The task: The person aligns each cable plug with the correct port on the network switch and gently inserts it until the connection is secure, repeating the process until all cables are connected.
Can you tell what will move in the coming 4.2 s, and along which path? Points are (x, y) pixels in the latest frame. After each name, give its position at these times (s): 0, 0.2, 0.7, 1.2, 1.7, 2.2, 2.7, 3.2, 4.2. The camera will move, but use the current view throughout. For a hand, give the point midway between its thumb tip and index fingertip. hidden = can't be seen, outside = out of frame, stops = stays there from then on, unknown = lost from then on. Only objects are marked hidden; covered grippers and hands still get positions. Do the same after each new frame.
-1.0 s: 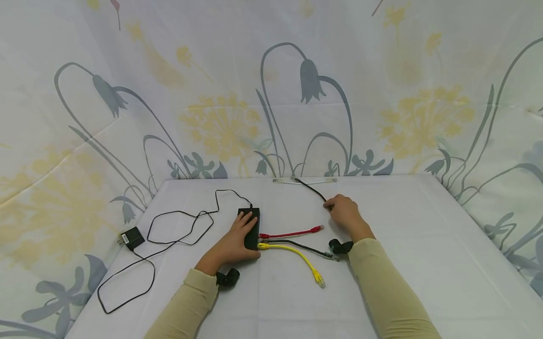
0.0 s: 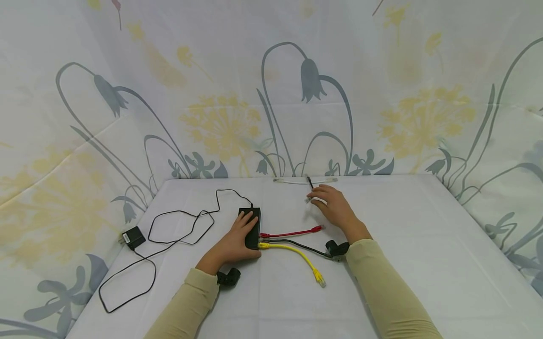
short black ethernet cable: (312, 186) (312, 185) (313, 179) (311, 191) (307, 202) (301, 207) (298, 210) (297, 215) (309, 217)
right hand: (311, 200) (311, 196) (310, 188) (305, 192) (297, 201) (291, 205) (286, 209) (283, 214) (278, 225)

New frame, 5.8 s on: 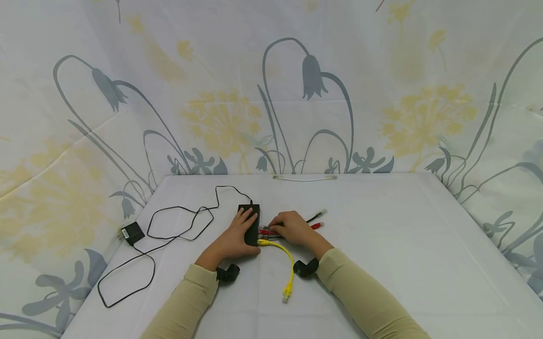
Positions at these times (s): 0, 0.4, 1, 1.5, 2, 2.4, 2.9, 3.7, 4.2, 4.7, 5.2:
short black ethernet cable: (309, 220) (308, 221) (307, 222) (307, 222) (307, 222) (310, 221) (274, 229) (289, 228) stops
right hand: (272, 227) (271, 227) (270, 226) (269, 226) (270, 227) (270, 228) (270, 226) (277, 195) (282, 183) stops

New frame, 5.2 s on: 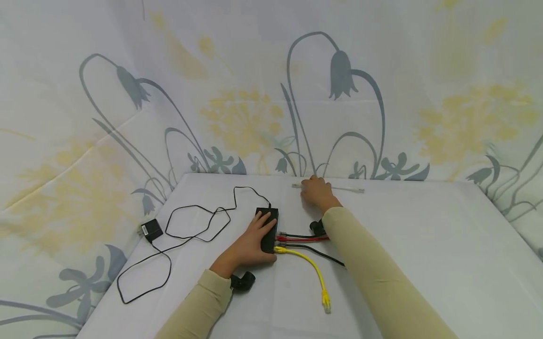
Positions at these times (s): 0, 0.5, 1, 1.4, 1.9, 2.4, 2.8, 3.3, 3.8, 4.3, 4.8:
short white ethernet cable: (331, 187) (332, 193) (336, 197) (339, 199) (335, 201) (331, 202) (330, 207) (323, 215) (321, 220) (321, 224) (320, 225)
right hand: (305, 187) (306, 186) (309, 189) (309, 188) (305, 192) (300, 191) (296, 203) (292, 215) (291, 218) (291, 223) (290, 226)

